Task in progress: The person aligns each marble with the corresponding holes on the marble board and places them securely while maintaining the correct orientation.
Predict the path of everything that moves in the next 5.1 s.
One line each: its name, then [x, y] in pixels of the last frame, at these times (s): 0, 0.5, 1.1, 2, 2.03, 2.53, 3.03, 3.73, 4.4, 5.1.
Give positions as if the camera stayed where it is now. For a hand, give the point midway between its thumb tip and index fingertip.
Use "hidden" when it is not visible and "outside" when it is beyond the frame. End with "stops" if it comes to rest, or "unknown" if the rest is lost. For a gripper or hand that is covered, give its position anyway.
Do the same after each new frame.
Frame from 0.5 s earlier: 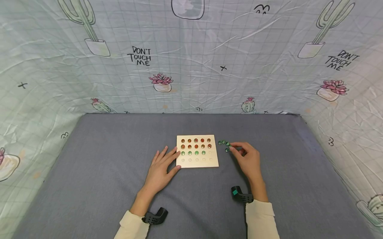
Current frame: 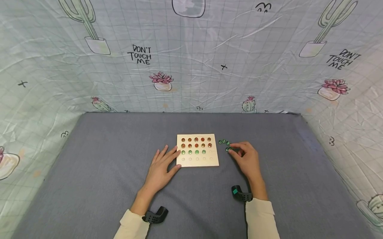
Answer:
green glass marble: [227, 149] [227, 149] [227, 149] [228, 148] [228, 148] [228, 145] [226, 144] [220, 146] [215, 148] [212, 149]
right hand: [229, 149] [226, 150] [225, 149] [227, 148] [227, 148] [226, 146] [224, 145] [218, 146] [213, 148] [211, 150]

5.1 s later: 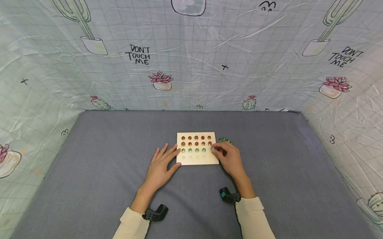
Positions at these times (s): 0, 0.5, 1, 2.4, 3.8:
right hand: [211, 149] [209, 150] [209, 150] [223, 146] [229, 149]

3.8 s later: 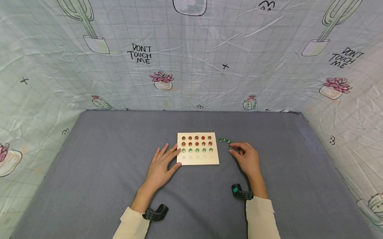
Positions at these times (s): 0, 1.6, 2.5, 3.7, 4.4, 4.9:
green glass marble: [230, 147] [221, 146] [209, 147] [195, 152] [187, 156] [184, 158]
right hand: [229, 149] [219, 146] [207, 148] [193, 152] [184, 157] [182, 158]

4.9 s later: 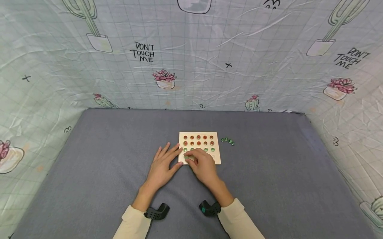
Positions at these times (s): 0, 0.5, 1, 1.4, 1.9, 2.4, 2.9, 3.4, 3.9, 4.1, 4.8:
right hand: [183, 158] [183, 158] [183, 157] [182, 157] [184, 156] [193, 149] [206, 144] [223, 141] [231, 142] stops

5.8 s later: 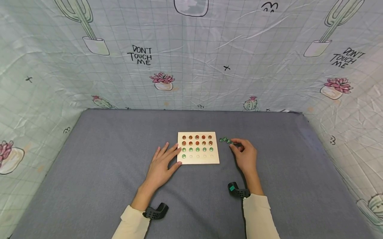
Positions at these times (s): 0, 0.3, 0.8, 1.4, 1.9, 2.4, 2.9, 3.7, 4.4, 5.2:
green glass marble: [232, 143] [231, 143] [230, 143] [220, 144] [207, 149] [199, 152] [192, 156] stops
right hand: [230, 143] [231, 143] [229, 143] [217, 145] [205, 149] [197, 153] [190, 157] stops

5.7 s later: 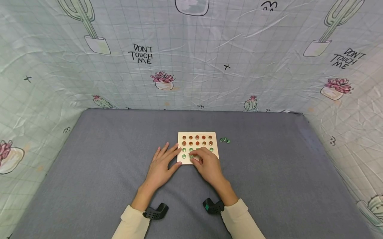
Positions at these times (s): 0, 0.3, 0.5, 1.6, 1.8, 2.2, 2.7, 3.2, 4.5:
right hand: [189, 158] [189, 158] [189, 158] [213, 145] [219, 144] [225, 142] stops

